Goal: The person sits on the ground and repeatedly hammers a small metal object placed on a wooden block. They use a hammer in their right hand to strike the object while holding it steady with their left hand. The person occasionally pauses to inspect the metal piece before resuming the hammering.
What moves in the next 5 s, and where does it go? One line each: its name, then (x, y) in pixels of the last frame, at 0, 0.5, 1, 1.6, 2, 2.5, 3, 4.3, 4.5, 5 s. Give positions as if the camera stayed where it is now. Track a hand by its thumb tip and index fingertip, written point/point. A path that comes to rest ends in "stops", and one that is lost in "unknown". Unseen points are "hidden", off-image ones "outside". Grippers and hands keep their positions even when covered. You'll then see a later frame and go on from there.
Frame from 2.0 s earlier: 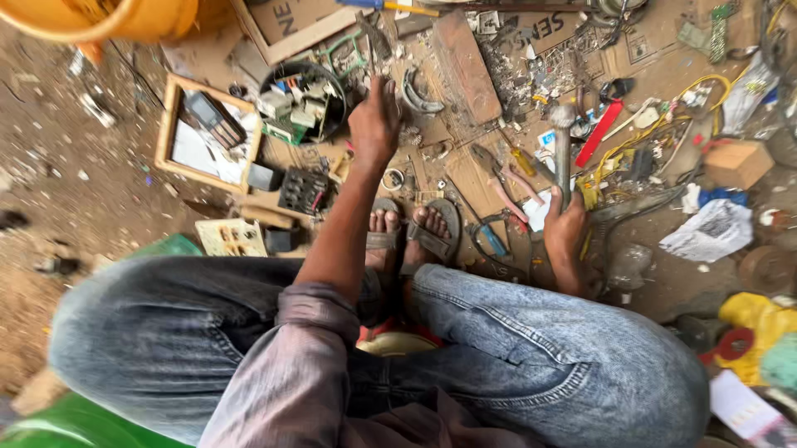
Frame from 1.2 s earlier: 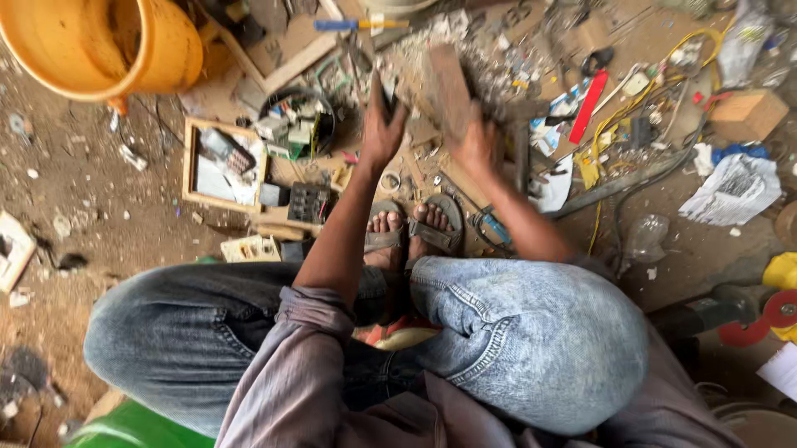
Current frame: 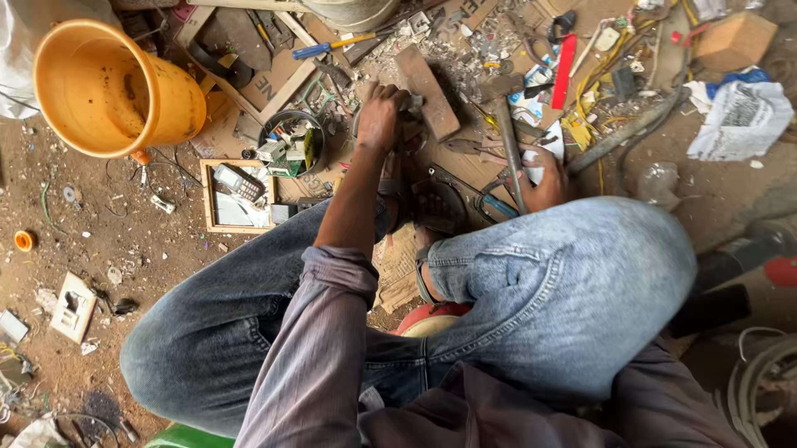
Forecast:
hammer: (508, 131) (507, 128) (502, 96) (478, 82) (518, 135) (511, 134) (507, 135) (501, 138) (508, 132) (452, 114)
curved grey metal piece: (411, 102) (413, 104) (373, 70) (373, 70) (373, 70) (373, 70) (381, 64) (418, 102) (421, 98) (407, 78)
left hand: (414, 123)/(406, 100) (412, 119)/(409, 100) (399, 99)/(376, 73) (364, 96)/(343, 79) (379, 82)/(350, 69) (344, 96)/(333, 69) (377, 73)/(366, 70) (407, 114)/(406, 90) (413, 117)/(406, 88) (417, 123)/(377, 73)
right hand: (518, 171)/(533, 147) (506, 174)/(522, 158) (511, 143)/(510, 135) (500, 129)/(506, 129) (520, 162)/(531, 162) (514, 169)/(527, 165) (506, 172)/(525, 169) (505, 175)/(516, 169) (513, 171)/(513, 175) (479, 153)/(491, 163)

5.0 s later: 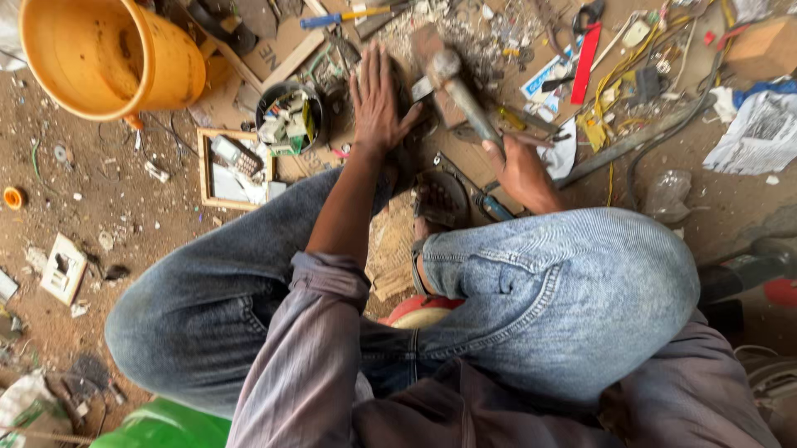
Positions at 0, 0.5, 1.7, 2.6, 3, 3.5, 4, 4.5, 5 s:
hammer: (463, 100) (550, 67) (525, 81) (548, 121) stops
curved grey metal piece: (420, 88) (420, 88) (420, 88) (429, 14) outside (538, 48) outside hidden hidden
left hand: (426, 107)/(385, 50) (396, 73)/(372, 46) (375, 69)/(347, 41) (429, 68)/(422, 45) (400, 51)/(400, 35) (462, 68)/(465, 57) (422, 57)/(412, 43) outside outside
right hand: (489, 144)/(501, 155) (547, 111)/(555, 110) (530, 126)/(532, 128) (508, 58)/(516, 51) outside (508, 95)/(504, 63) outside (645, 11)/outside outside

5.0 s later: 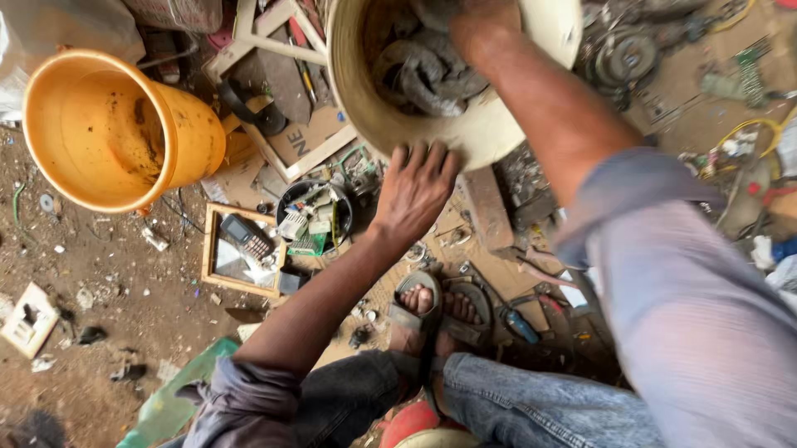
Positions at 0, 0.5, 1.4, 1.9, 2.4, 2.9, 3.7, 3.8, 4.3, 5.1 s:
hammer: (577, 292) (577, 292) (577, 292) (577, 292) (569, 295) (587, 287) (668, 341) (795, 394) (605, 306) (623, 315)
reddish-brown rectangular block: (486, 202) (486, 202) (498, 234) (506, 250) stops
large off-white bucket: (451, 62) (449, 77) (471, 226) stops
curved grey metal piece: (436, 15) (501, 67) (490, 221) (487, 266) (480, 273) (496, 290) stops
left hand: (434, 170)/(442, 155) (423, 143)/(443, 109) (408, 294)/(406, 282) (480, 261)/(477, 253) (471, 279)/(462, 254) (424, 278)/(395, 255) (410, 261)/(377, 248) (409, 257)/(378, 242) (413, 265)/(381, 248) (448, 280)/(430, 253)
right hand: (477, 35)/(478, 36) (543, 75)/(552, 54) (494, 253)/(495, 243) (538, 270)/(536, 257) (593, 331)/(604, 320) (593, 338)/(605, 334) (671, 413)/(663, 397) (683, 420)/(678, 392) (613, 356)/(623, 348) (618, 360)/(625, 358)

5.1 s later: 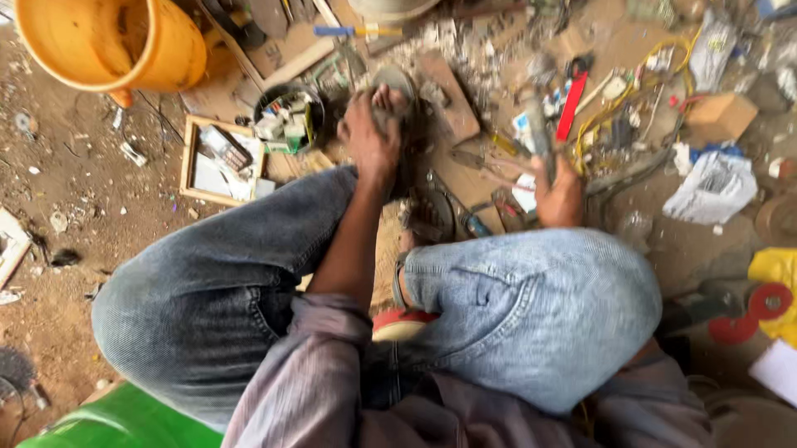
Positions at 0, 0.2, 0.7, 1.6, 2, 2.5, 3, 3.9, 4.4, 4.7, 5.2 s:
hammer: (538, 122) (542, 113) (539, 142) (506, 106) (491, 115) (496, 119) (502, 123) (522, 120) (455, 111) (473, 109) (472, 111)
curved grey metal piece: (431, 96) (427, 92) (441, 78) (431, 95) (430, 99) (438, 145) (453, 166) (423, 118) (418, 108) (425, 111) (426, 107)
left hand: (387, 120)/(367, 90) (397, 113)/(417, 64) (438, 90)/(434, 78) (427, 88)/(415, 94) (429, 98)/(415, 88) (434, 134)/(434, 126) (446, 147)/(445, 138) (421, 127)/(419, 115) (418, 119)/(420, 95) (422, 121)/(423, 102) (429, 109)/(415, 85)
right hand: (536, 159)/(544, 163) (541, 156)/(548, 165) (540, 170)/(550, 179) (511, 138)/(523, 139) (502, 153)/(510, 155) (505, 154)/(515, 122) (471, 149)/(470, 130) (522, 137)/(539, 119) (467, 123)/(469, 98) (477, 129)/(480, 105) (474, 120)/(478, 108)

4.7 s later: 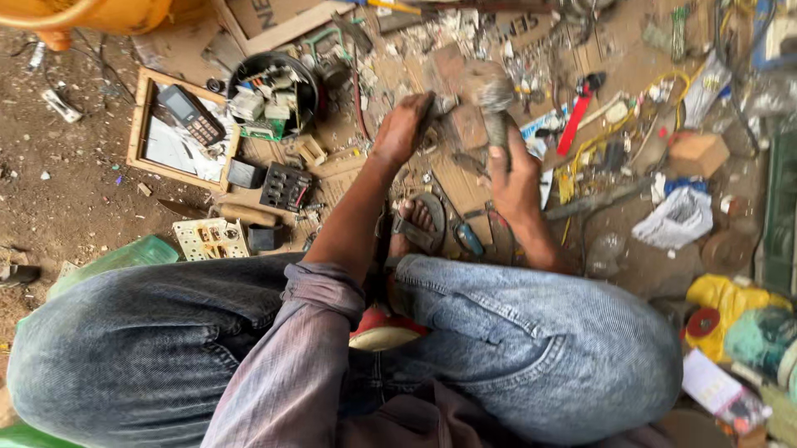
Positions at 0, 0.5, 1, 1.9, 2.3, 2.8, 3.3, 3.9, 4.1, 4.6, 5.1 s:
hammer: (496, 124) (497, 128) (489, 124) (512, 121) (491, 132) (493, 116) (499, 110) (503, 124) (476, 100) (489, 119) (497, 103)
curved grey metal piece: (437, 108) (442, 107) (440, 106) (451, 109) (448, 111) (439, 92) (437, 91) (440, 91) (436, 84) (444, 104) (444, 93)
left hand: (425, 114)/(430, 94) (439, 106)/(427, 73) (449, 102)/(448, 82) (438, 116)/(435, 115) (431, 113)/(432, 108) (431, 107)/(424, 95) (431, 107)/(423, 94) (419, 109)/(423, 85) (425, 107)/(425, 76) (422, 114)/(425, 82) (423, 120)/(427, 88)
right hand: (496, 148)/(503, 122) (500, 140)/(504, 127) (493, 139)/(499, 137) (509, 124)/(516, 131) (490, 131)/(498, 135) (493, 130)/(497, 136) (500, 127)/(504, 136) (498, 130)/(506, 130) (485, 120)/(498, 125) (488, 116)/(500, 123) (499, 128)/(509, 130)

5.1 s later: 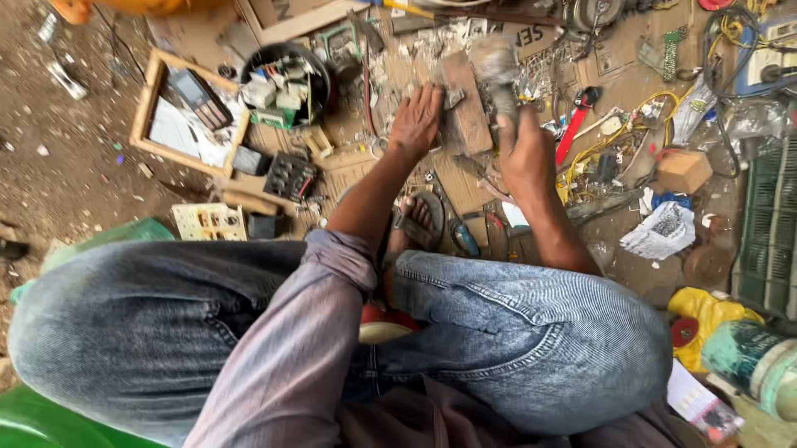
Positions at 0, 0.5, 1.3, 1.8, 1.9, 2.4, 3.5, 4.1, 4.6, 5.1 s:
hammer: (504, 100) (514, 119) (529, 181) (529, 181) (529, 181) (529, 181) (549, 153) (544, 128) (544, 105) (503, 117)
curved grey metal piece: (451, 98) (447, 111) (423, 132) (462, 125) (474, 129) (426, 99) (465, 99) (459, 86) (462, 68) (453, 78)
left hand: (430, 124)/(435, 93) (425, 126)/(431, 104) (416, 113)/(432, 110) (461, 137)/(462, 103) (462, 150)/(464, 108) (438, 120)/(413, 102) (435, 129)/(445, 116) (429, 128)/(438, 118) (433, 116)/(439, 103) (430, 118)/(435, 111)
right hand: (503, 129)/(513, 132) (518, 133)/(526, 137) (479, 101)/(468, 90) (475, 135)/(479, 109) (484, 131)/(489, 108) (463, 149)/(485, 123) (528, 183)/(530, 181) (524, 164)/(523, 172) (522, 133)/(523, 146) (508, 135)/(512, 143)

